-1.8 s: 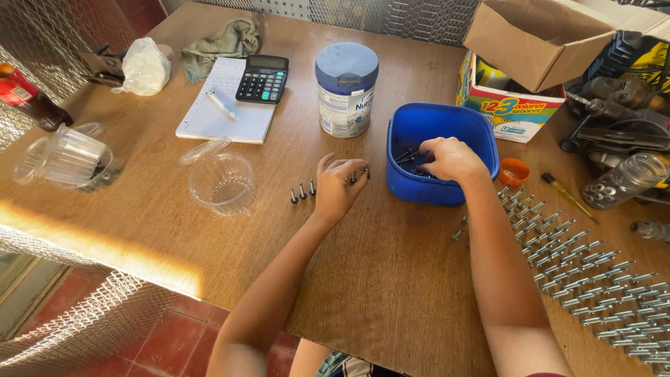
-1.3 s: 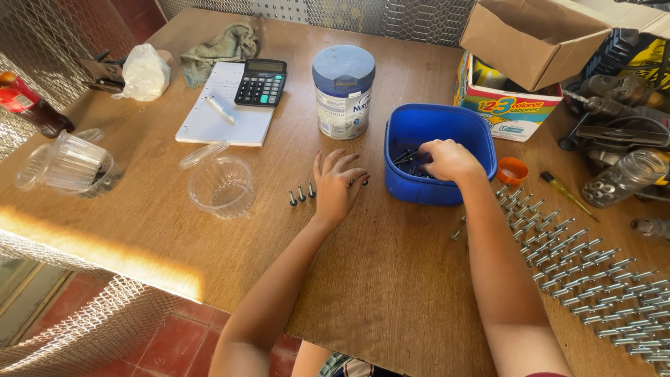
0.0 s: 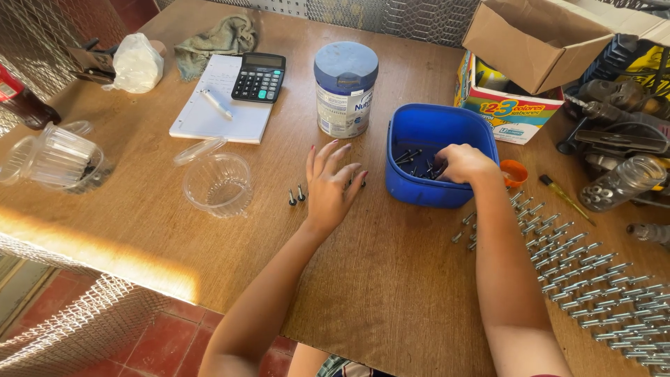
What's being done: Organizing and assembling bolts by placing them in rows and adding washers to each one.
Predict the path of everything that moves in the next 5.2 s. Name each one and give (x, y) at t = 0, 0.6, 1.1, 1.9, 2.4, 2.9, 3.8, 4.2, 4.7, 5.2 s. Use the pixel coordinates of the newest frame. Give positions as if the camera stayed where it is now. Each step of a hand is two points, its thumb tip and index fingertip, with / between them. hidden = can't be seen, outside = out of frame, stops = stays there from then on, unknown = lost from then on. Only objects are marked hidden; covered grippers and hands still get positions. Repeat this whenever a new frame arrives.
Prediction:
silver bolt with dark washer: hidden hidden (425, 148) (377, 187) (370, 191) stops
silver bolt with dark washer: hidden hidden hidden hidden hidden hidden hidden (426, 159) (385, 182) (372, 184)
left hand: (366, 172)/(359, 167) (361, 175)/(355, 168) (367, 178)/(366, 172) (378, 193)/(378, 185) (366, 196)/(368, 191) (360, 194)/(362, 189) (364, 182)/(355, 178) (364, 182)/(360, 178) (368, 178)/(365, 169) (379, 190)/(376, 180)
right hand: (437, 177)/(435, 165) (439, 181)/(434, 168) (438, 138)/(432, 132) (383, 184)/(375, 180) (424, 159)/(420, 152) (435, 176)/(431, 165) (426, 186)/(425, 181) (437, 159)/(438, 155) (391, 171)/(388, 168) (375, 177)/(371, 176)

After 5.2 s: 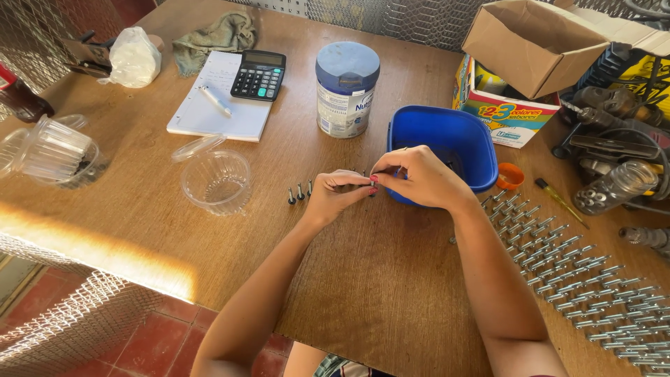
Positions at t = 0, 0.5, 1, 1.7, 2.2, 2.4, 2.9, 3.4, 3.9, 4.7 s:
silver bolt with dark washer: (374, 184) (358, 184) (354, 188) stops
silver bolt with dark washer: hidden hidden hidden hidden hidden hidden hidden (408, 139) (364, 167) (341, 186)
left hand: (379, 191)/(376, 180) (357, 188)/(358, 182) (353, 189)/(354, 184) (352, 191)/(354, 186) (356, 186)/(351, 181) (352, 175)/(347, 171) (354, 175)/(349, 170) (371, 182)/(372, 174) (358, 169)/(355, 161) (341, 180)/(343, 177)
right hand: (376, 177)/(373, 176) (431, 142)/(428, 136) (436, 173)/(429, 160) (435, 187)/(426, 180) (440, 187)/(434, 178) (444, 188)/(433, 180) (449, 174)/(435, 170) (412, 146)/(415, 133) (370, 173)/(367, 163) (435, 165)/(433, 158)

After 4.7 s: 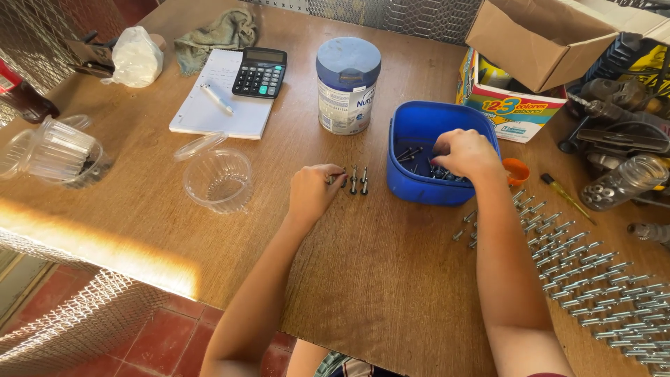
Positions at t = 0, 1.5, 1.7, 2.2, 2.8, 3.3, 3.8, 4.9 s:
silver bolt with dark washer: hidden hidden hidden hidden (426, 137) (371, 173) (335, 173) (334, 187)
left hand: (342, 176)/(344, 173) (342, 163)/(340, 166) (341, 162)/(340, 165) (340, 163)/(340, 166) (343, 158)/(340, 156) (370, 180)/(369, 169) (338, 180)/(336, 171) (332, 190)/(332, 185)
right hand: (437, 161)/(436, 153) (438, 187)/(427, 179) (447, 187)/(427, 181) (444, 190)/(426, 180) (433, 136)/(431, 130) (378, 173)/(371, 164) (403, 178)/(401, 159) (411, 157)/(412, 151)

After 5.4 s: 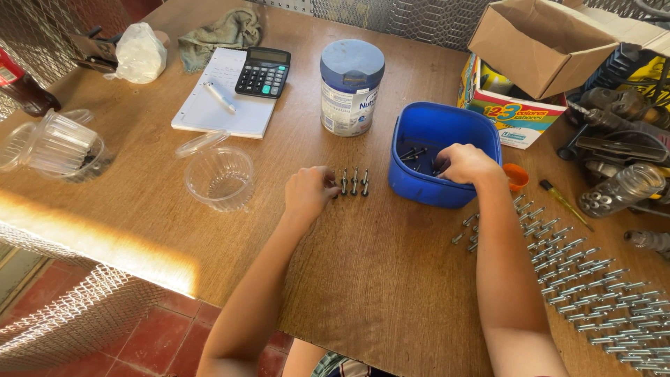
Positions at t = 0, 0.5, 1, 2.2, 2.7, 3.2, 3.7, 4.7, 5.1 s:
silver bolt with dark washer: hidden hidden hidden (364, 186) (322, 188) (323, 192) stops
left hand: (335, 190)/(332, 181) (337, 157)/(330, 153) (348, 165)/(343, 160) (361, 197)/(370, 177) (323, 190)/(323, 184) (322, 191)/(324, 187) (322, 193)/(324, 188) (336, 164)/(327, 161) (338, 165)/(334, 161)
right hand: (438, 178)/(435, 166) (440, 187)/(431, 178) (440, 182)/(431, 173) (369, 171)/(366, 159) (449, 142)/(448, 139) (435, 174)/(435, 164) (435, 184)/(432, 173) (444, 177)/(439, 169) (448, 132)/(443, 128)

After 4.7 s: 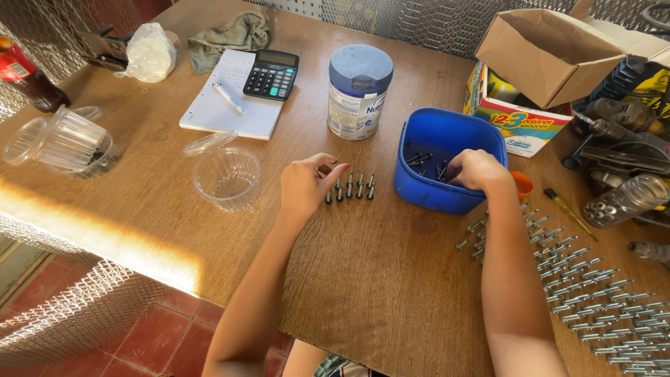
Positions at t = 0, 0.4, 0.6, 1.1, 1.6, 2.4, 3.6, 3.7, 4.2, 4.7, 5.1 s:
silver bolt with dark washer: hidden (441, 147) (412, 164) (367, 196) (319, 191) (318, 197) stops
silver bolt with dark washer: hidden hidden hidden hidden hidden hidden hidden hidden hidden (437, 145) (386, 182)
left hand: (344, 167)/(335, 164) (346, 168)/(341, 164) (356, 169)/(354, 162) (366, 204)/(372, 193) (325, 198)/(325, 190) (322, 203)/(319, 197) (318, 186)/(313, 181) (321, 181)/(313, 176) (327, 179)/(320, 175) (336, 185)/(333, 176) (350, 191)/(347, 179)
right hand: (450, 183)/(444, 175) (456, 139)/(452, 135) (425, 153)/(417, 147) (371, 187)/(364, 185) (449, 135)/(447, 131) (449, 154)/(446, 146) (443, 191)/(437, 185) (443, 192)/(437, 185) (432, 186)/(437, 179) (435, 152)/(437, 147) (389, 191)/(387, 185)

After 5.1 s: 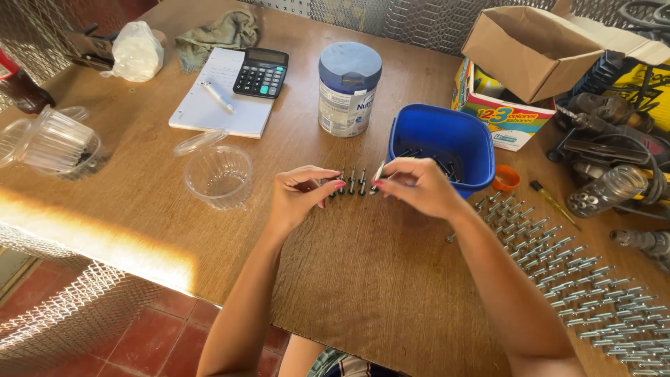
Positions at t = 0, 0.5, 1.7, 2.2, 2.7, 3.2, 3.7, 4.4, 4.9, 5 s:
silver bolt with dark washer: (377, 176) (351, 198) (298, 200) (298, 203) (298, 203) (298, 203) hidden hidden hidden hidden
silver bolt with dark washer: hidden hidden hidden hidden hidden hidden (391, 143) (340, 196) (316, 205) (313, 209)
left hand: (341, 185)/(338, 174) (351, 199)/(350, 189) (299, 195)/(303, 192) (303, 184)/(301, 177) (309, 178)/(306, 174) (312, 178)/(310, 176) (319, 174)/(320, 168) (335, 211)/(345, 197) (318, 203)/(324, 197) (315, 204)/(320, 199)
right hand: (380, 185)/(377, 179) (349, 209)/(355, 203) (435, 163)/(435, 157) (435, 183)/(430, 174) (437, 182)/(433, 175) (423, 168)/(433, 164) (410, 145)/(410, 142) (345, 201)/(346, 198) (369, 173)/(371, 175) (389, 162)/(391, 161)

